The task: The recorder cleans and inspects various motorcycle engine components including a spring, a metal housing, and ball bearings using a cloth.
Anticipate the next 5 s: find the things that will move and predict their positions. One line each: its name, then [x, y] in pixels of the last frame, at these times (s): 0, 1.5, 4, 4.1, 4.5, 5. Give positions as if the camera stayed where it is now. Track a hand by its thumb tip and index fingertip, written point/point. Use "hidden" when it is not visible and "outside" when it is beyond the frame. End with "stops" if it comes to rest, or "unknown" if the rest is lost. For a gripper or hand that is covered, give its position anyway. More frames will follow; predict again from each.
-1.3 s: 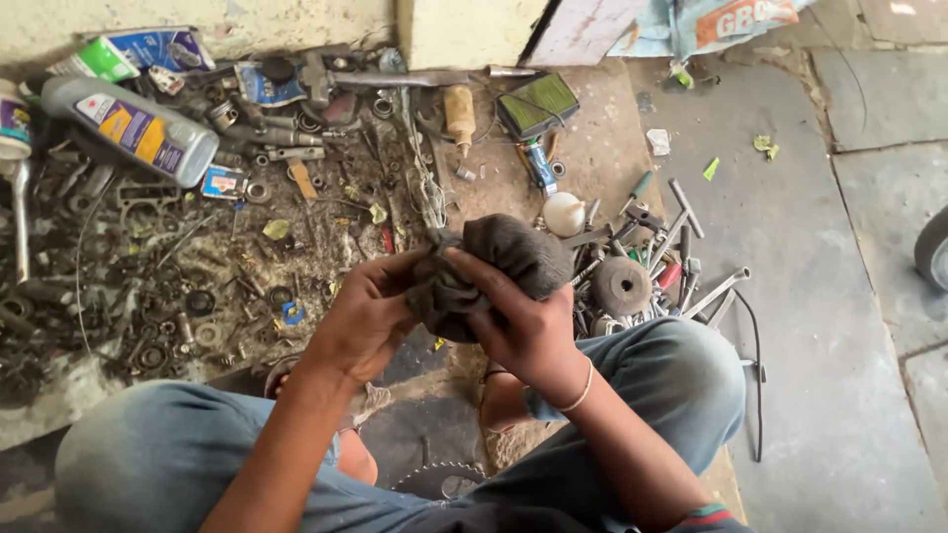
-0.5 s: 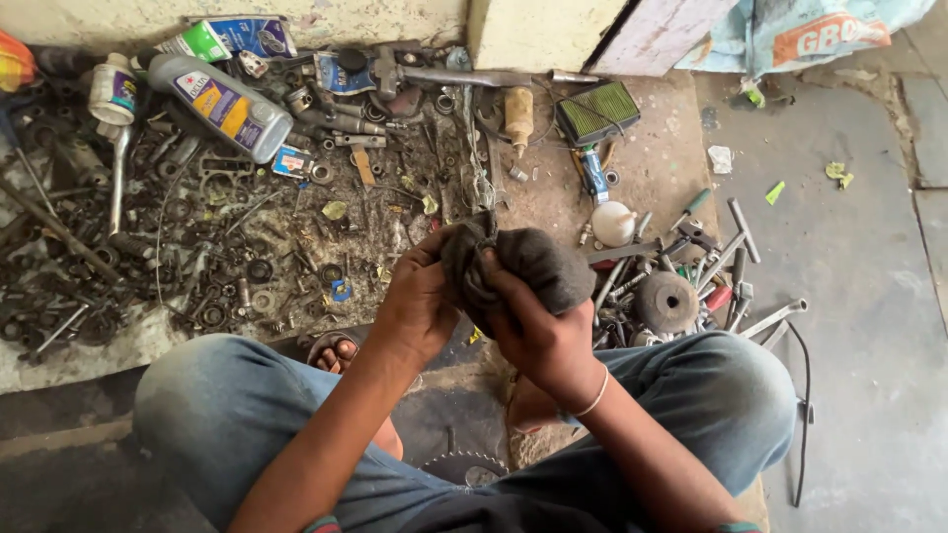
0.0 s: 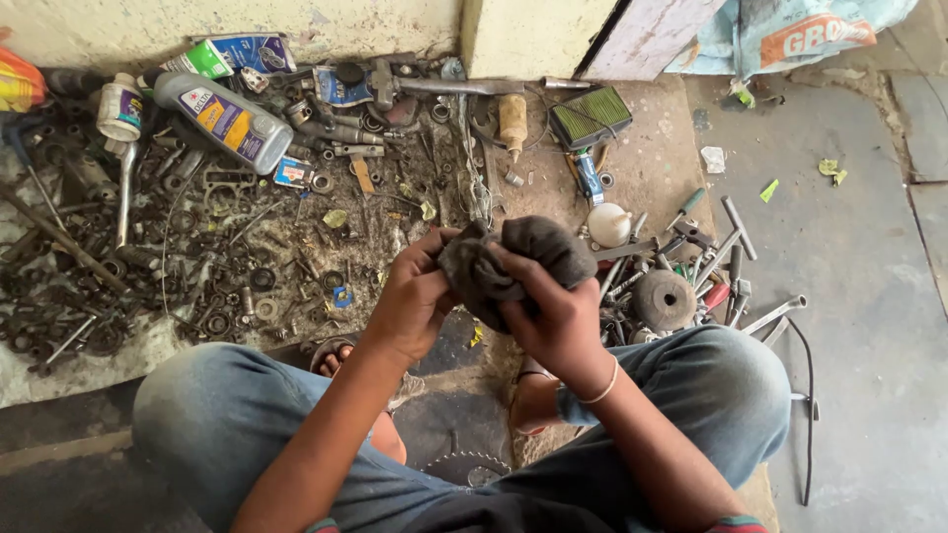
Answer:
dark grey cloth: [515, 266] [351, 505] hidden hidden [525, 299] [589, 234]
flat yellowish metal strip: [361, 173] [361, 173] [338, 135] [349, 121] [396, 133] [455, 240]
left hand: [469, 270]/[474, 247] [477, 288]/[471, 285] [355, 155]/[348, 156] [366, 144]/[360, 141] [384, 137]/[387, 136] [429, 250]/[446, 195]
right hand: [509, 292]/[495, 247] outside unknown

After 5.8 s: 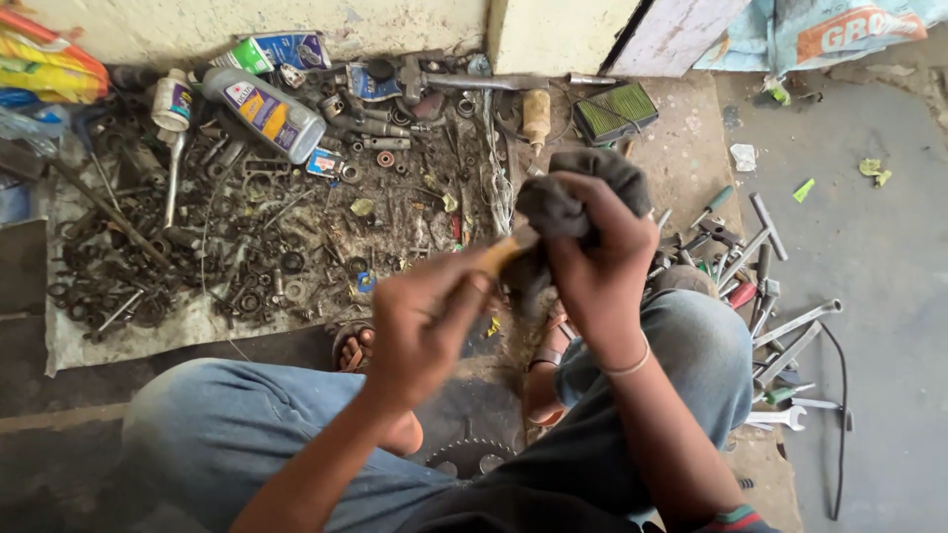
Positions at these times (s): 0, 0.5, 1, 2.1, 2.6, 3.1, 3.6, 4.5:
dark grey cloth: [575, 210] [566, 230] [550, 250] [527, 280] [547, 268] [583, 263] [588, 263] [528, 262]
flat yellowish metal strip: [501, 253] [484, 256] [480, 263] [500, 237] [493, 258] [483, 274] [480, 264] hidden
left hand: [488, 286]/[498, 250] [481, 274]/[485, 235] [473, 274]/[479, 237] [438, 258]/[498, 239] [462, 274]/[491, 252] [454, 280]/[481, 254] [469, 285]/[468, 256] [446, 274]/[499, 267]
right hand: [548, 215]/[555, 188] [520, 254]/[518, 220] [511, 275]/[498, 237] [500, 301]/[483, 273] [525, 281]/[513, 255] [562, 259]/[567, 245] [566, 264]/[575, 255] [509, 284]/[503, 242]

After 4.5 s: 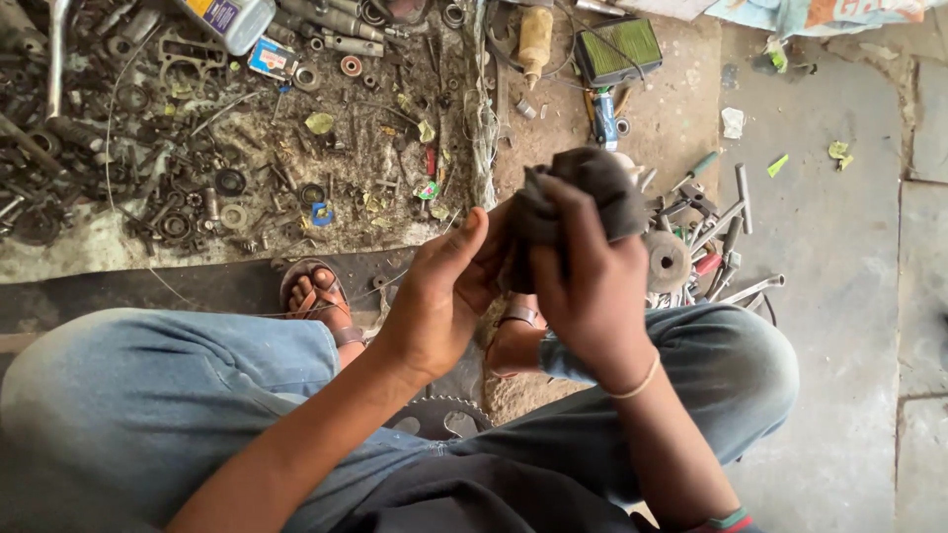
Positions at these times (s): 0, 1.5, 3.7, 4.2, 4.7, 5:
dark grey cloth: [573, 207] [475, 435] hidden [631, 254] [709, 253] [655, 226]
round steel bearing ring: [305, 77] [305, 77] [323, 106] [568, 101] [719, 310] [613, 246]
left hand: [466, 213]/[525, 207] [498, 243]/[506, 231] [337, 125]/[323, 100] [476, 144]/[512, 66] [549, 273]/[567, 161] [527, 261]/[534, 165]
right hand: [543, 232]/[546, 179] [504, 524]/[460, 501] unknown

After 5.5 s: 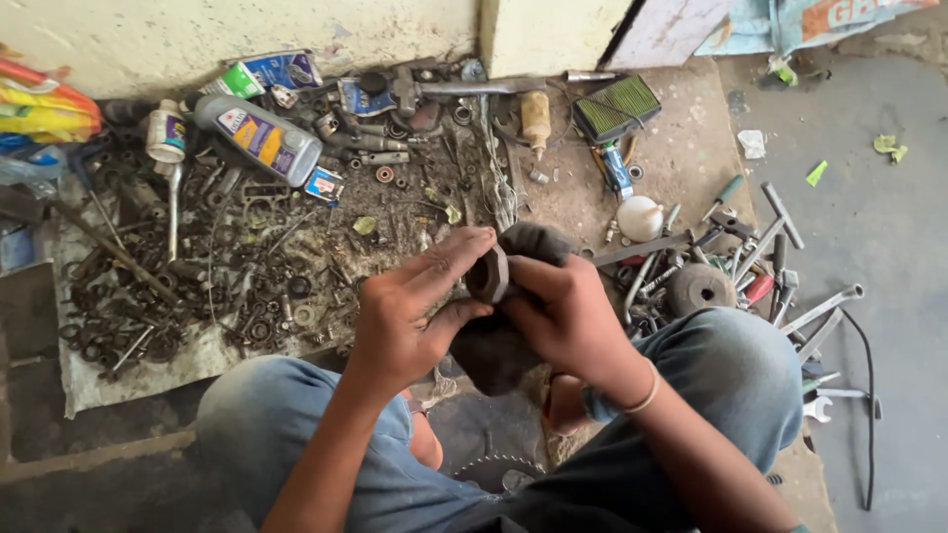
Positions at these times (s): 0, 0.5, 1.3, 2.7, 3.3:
dark grey cloth: [507, 318] [556, 370] [595, 296] [482, 341] [600, 267]
round steel bearing ring: [490, 275] [512, 304] [470, 288] hidden [464, 321]
left hand: [487, 310]/[490, 238] [484, 315]/[520, 269] [432, 304]/[472, 241] [463, 286]/[475, 255] [406, 261]/[409, 233]
right hand: [508, 296]/[501, 271] [543, 321]/[520, 313] [601, 292]/[597, 237] [494, 376]/[466, 342] [585, 279]/[576, 251]

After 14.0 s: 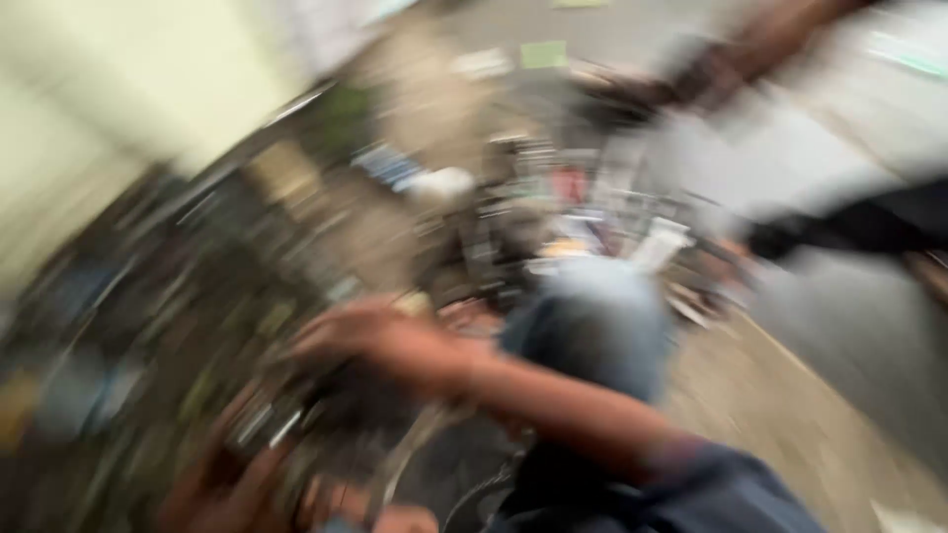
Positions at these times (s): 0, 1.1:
dark grey cloth: [355, 403] [305, 360]
right hand: [366, 391]/[305, 339] [282, 377]/[271, 355]

